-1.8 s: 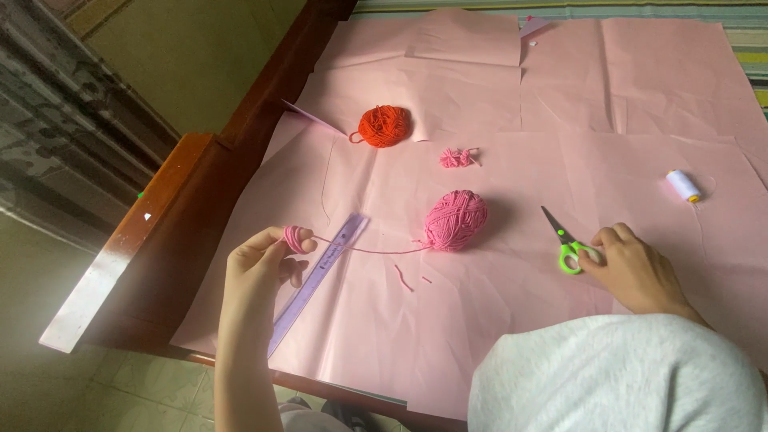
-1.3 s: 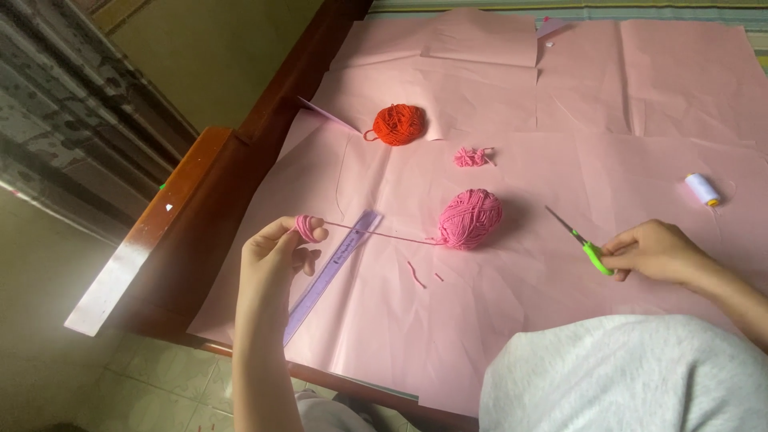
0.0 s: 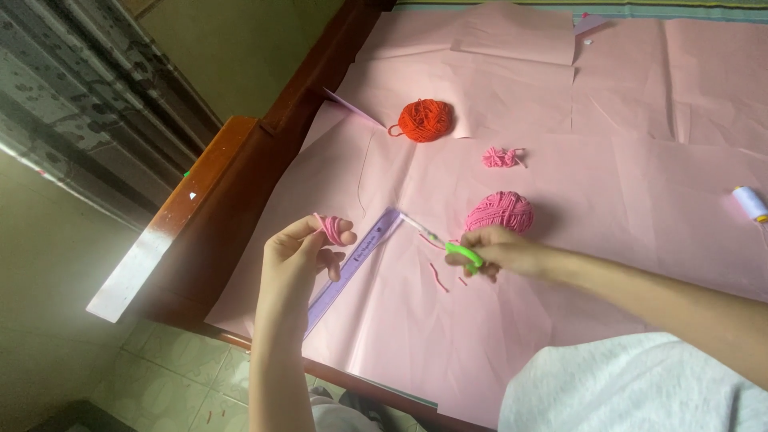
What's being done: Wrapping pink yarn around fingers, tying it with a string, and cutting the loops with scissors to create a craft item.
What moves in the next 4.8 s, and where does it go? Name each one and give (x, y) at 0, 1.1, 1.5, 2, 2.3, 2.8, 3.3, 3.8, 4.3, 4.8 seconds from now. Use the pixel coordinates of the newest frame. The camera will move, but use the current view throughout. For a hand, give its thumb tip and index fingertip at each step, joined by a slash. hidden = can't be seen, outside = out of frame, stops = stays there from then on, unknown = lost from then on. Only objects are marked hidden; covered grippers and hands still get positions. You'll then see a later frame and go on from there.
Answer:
green-handled scissors: (446, 245) (612, 242) stops
small coil of pink yarn: (332, 229) (431, 257) (441, 223) (461, 258) (439, 217) (447, 255) (444, 241) (443, 219) (446, 220) (450, 226)
left hand: (324, 232)/(348, 223) (415, 257)/(442, 267) (424, 244)/(445, 220) (452, 259)/(481, 263) (432, 231)/(457, 213) (446, 241)/(461, 264) (450, 227)/(461, 254) (433, 236)/(450, 216) (440, 239)/(449, 213) (434, 243)/(454, 224)
right hand: (453, 255)/(460, 262) (460, 236)/(463, 262) (449, 278)/(443, 299) (468, 214)/(471, 237) (447, 250)/(447, 276) (463, 231)/(470, 241) (452, 227)/(445, 245) (449, 233)/(440, 235) (488, 219)/(469, 188) (458, 243)/(446, 213)

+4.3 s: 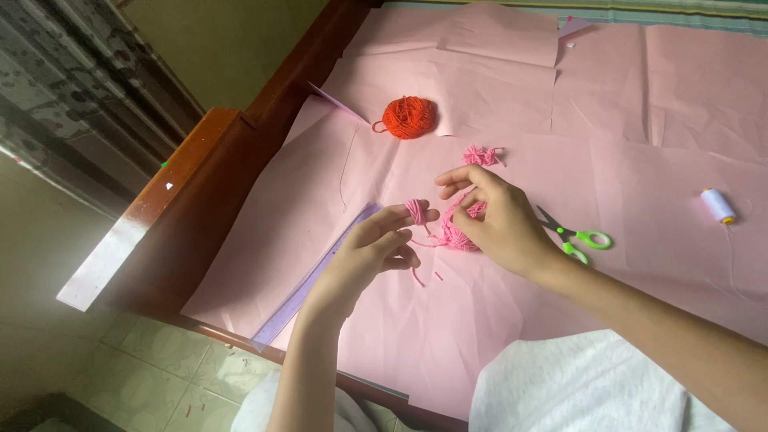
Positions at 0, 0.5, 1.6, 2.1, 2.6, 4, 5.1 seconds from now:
small coil of pink yarn: (416, 212) (421, 219) (433, 226) (443, 215) (442, 219) (431, 212) (434, 295)
left hand: (409, 231)/(421, 206) (404, 235)/(426, 217) (431, 234)/(444, 228) (424, 226)/(416, 214) (464, 240)/(438, 208) (432, 212)/(427, 204) (403, 247)/(413, 234)
right hand: (460, 213)/(442, 182) (429, 236)/(418, 206) (426, 250)/(421, 215) (422, 231)/(423, 212) (435, 197)/(426, 206) (438, 217)/(431, 201) (466, 278)/(450, 268)

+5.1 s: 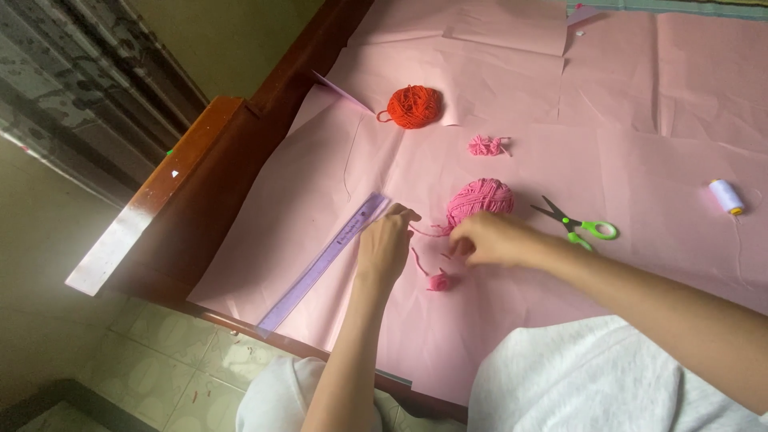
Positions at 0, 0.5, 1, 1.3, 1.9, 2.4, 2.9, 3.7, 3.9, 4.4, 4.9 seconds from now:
green-handled scissors: (574, 224) (571, 228) (567, 226) (567, 225) (562, 219) (562, 218) (525, 166) (476, 232) (476, 231) (451, 245) (438, 242)
short pink yarn strand: hidden hidden hidden hidden (429, 238) (428, 238) (425, 231) (421, 230) (423, 228) (419, 226) (424, 231)
left hand: (407, 234)/(417, 221) (401, 241)/(407, 235) (403, 248)/(403, 231) (403, 236)/(404, 234) (406, 248)/(408, 249) (405, 249)/(405, 249) (401, 238)/(401, 240) (400, 236)/(398, 239) (401, 232)/(398, 236) (405, 230)/(398, 231) (409, 231)/(403, 235)
right hand: (469, 265)/(453, 256) (591, 259)/(609, 250) (562, 261)/(589, 250) (565, 254)/(597, 242) (566, 250)/(576, 228) (566, 246)/(594, 220) (537, 185)/(535, 170) (468, 233)/(482, 267) (471, 234)/(478, 268) (458, 238)/(470, 275) (447, 235)/(457, 271)

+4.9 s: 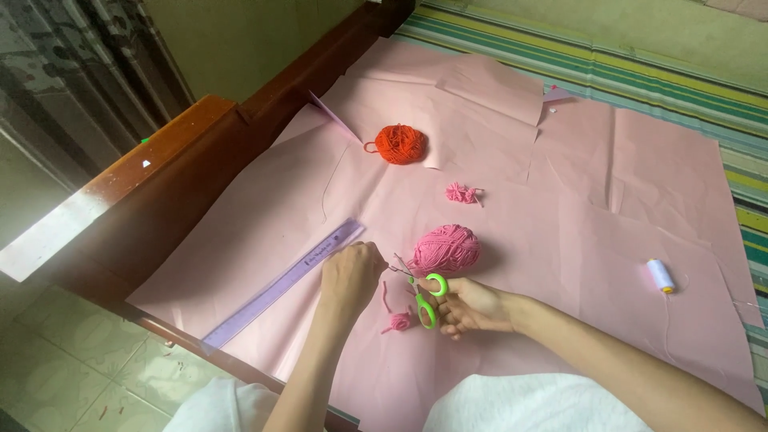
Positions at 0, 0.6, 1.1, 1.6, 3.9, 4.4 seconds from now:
green-handled scissors: (420, 288) (426, 290) (427, 273) (428, 271) hidden hidden
short pink yarn strand: (394, 268) (395, 266) (402, 259) (400, 259) (378, 288) (378, 288)
left hand: (379, 265)/(373, 269) (376, 267)/(372, 271) (388, 269)/(387, 269) (380, 265)/(381, 268) (19, 249)/(75, 220) (347, 255)/(354, 254)
right hand: (418, 276)/(422, 314) (430, 275)/(433, 313) (429, 260)/(427, 296) (429, 258)/(427, 295) (407, 333)/(406, 317) (409, 330)/(404, 312)

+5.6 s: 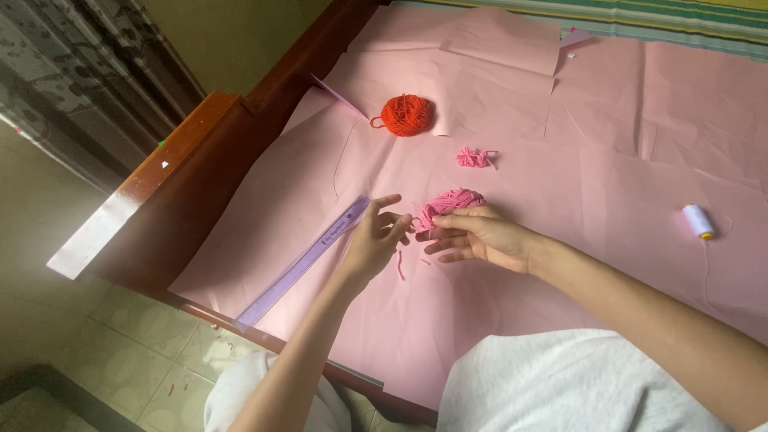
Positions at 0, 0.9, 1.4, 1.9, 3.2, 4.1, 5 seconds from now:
small coil of pink yarn: (428, 218) (432, 217) (405, 260) (399, 286) (386, 307) (394, 308) (401, 305)
short pink yarn strand: (410, 221) (420, 212) (393, 267) (396, 300) (393, 293) stops
left hand: (408, 217)/(397, 200) (422, 225)/(415, 201) (395, 267)/(385, 250) (393, 313)/(389, 309) (386, 320)/(380, 323) (390, 315)/(390, 301) (394, 309)/(395, 306)
right hand: (434, 217)/(429, 227) (437, 215)/(431, 218) (408, 262)/(407, 258) (400, 288)/(397, 290) (396, 293)/(396, 294) stops

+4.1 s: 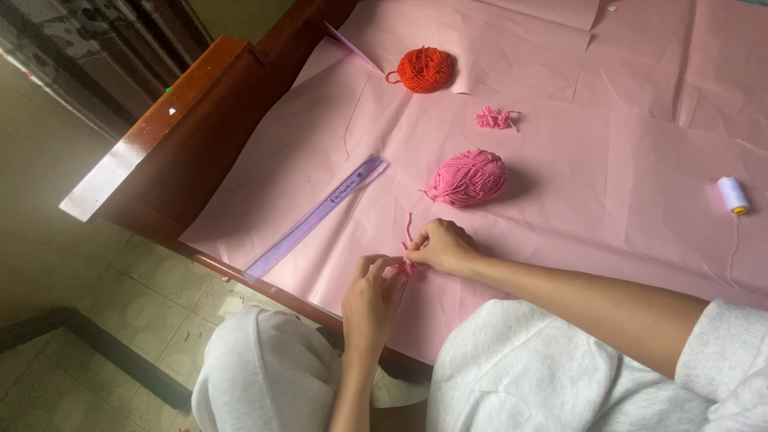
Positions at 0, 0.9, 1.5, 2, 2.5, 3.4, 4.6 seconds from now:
small coil of pink yarn: (408, 270) (415, 268) (413, 269) (410, 269) (409, 269) (408, 268) (399, 248)
short pink yarn strand: (404, 257) (407, 256) (408, 259) (400, 267) (397, 268) (396, 264) (397, 240)
left hand: (404, 276)/(404, 262) (407, 271)/(409, 268) (405, 274)/(409, 269) (384, 274)/(386, 266) (398, 290)/(397, 289) (384, 289)/(391, 276) (401, 262)/(392, 244)

